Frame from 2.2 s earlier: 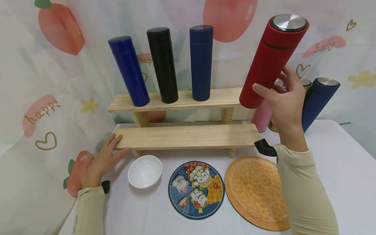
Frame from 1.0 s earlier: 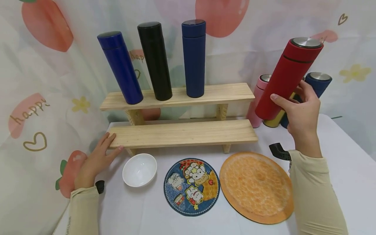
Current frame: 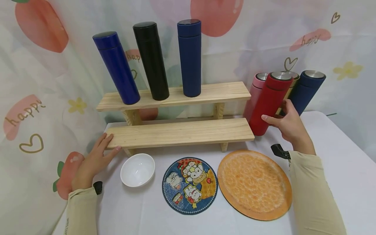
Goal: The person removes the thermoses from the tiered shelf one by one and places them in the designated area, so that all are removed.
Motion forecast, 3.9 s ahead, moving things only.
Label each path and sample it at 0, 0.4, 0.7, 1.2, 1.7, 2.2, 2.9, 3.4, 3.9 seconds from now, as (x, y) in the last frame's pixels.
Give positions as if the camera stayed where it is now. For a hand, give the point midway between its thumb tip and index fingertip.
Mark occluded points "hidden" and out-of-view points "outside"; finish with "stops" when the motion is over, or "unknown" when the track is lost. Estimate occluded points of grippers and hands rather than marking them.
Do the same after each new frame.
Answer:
red thermos with silver lid: (269, 104) (267, 108) stops
right hand: (273, 105) (271, 109) (269, 112) (269, 113) (269, 113) (274, 102) (294, 84) (285, 82) (252, 90)

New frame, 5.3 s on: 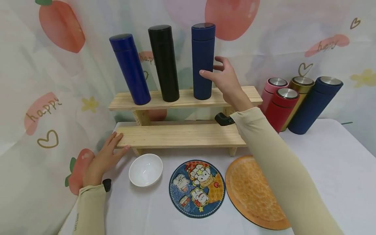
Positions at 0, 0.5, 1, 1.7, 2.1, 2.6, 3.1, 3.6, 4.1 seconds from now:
navy thermos with dark lid: (203, 61) (203, 62) (206, 62) (212, 69) (217, 74) (229, 80) (242, 88) (251, 87) (271, 83)
right hand: (215, 64) (209, 67) (211, 66) (217, 75) (224, 80) (235, 87) (245, 94) (254, 93) (273, 91)

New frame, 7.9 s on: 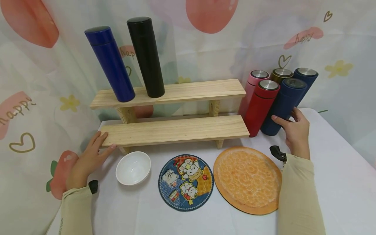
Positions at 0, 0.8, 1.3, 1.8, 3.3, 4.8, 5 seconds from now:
right hand: (285, 110) (293, 104) (323, 82) (319, 74) (241, 82) (181, 64) (177, 60)

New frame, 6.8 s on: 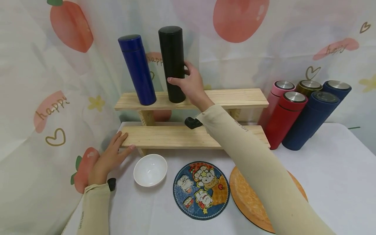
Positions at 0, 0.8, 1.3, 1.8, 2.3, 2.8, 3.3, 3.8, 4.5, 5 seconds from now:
black thermos: (173, 65) (180, 68) (191, 76) (204, 84) (221, 92) (233, 100) (245, 102) (264, 99) (290, 100) (308, 103)
right hand: (181, 69) (188, 74) (197, 83) (210, 91) (226, 98) (239, 104) (251, 106) (267, 103) (291, 106) (308, 107)

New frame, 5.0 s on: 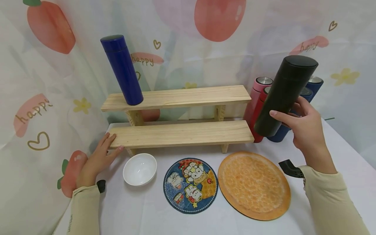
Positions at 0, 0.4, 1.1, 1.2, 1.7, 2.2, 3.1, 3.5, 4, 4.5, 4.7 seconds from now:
black thermos: (283, 97) (300, 96) (328, 93) (331, 93) (343, 97) (344, 102) (323, 112) (319, 113) (315, 114) stops
right hand: (285, 101) (300, 100) (324, 98) (327, 97) (345, 102) (346, 107) (321, 113) (317, 114) (314, 114) stops

